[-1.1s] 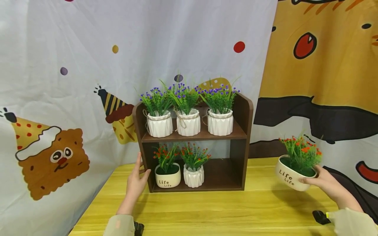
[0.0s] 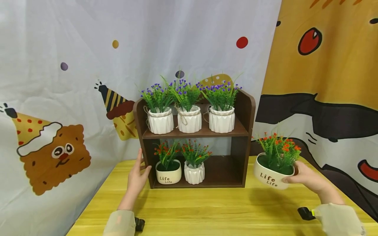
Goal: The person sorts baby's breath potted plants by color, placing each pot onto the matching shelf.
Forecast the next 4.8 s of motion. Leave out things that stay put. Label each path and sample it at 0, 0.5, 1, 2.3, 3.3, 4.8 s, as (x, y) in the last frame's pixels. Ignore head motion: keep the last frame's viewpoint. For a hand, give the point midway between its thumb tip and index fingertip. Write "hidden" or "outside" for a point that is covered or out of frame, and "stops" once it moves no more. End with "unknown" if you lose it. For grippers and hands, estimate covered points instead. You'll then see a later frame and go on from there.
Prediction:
orange baby's breath in a cream oval pot: (275, 166) (264, 170) (260, 174) (238, 171) (226, 172) (221, 171)
right hand: (282, 174) (273, 180) (268, 182) (245, 180) (233, 175) (230, 169)

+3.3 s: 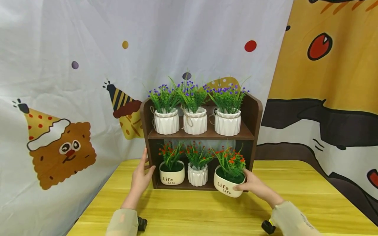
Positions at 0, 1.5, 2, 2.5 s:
orange baby's breath in a cream oval pot: (230, 176) (225, 174) (225, 171) (224, 170)
right hand: (237, 179) (234, 172) (236, 169) (237, 169)

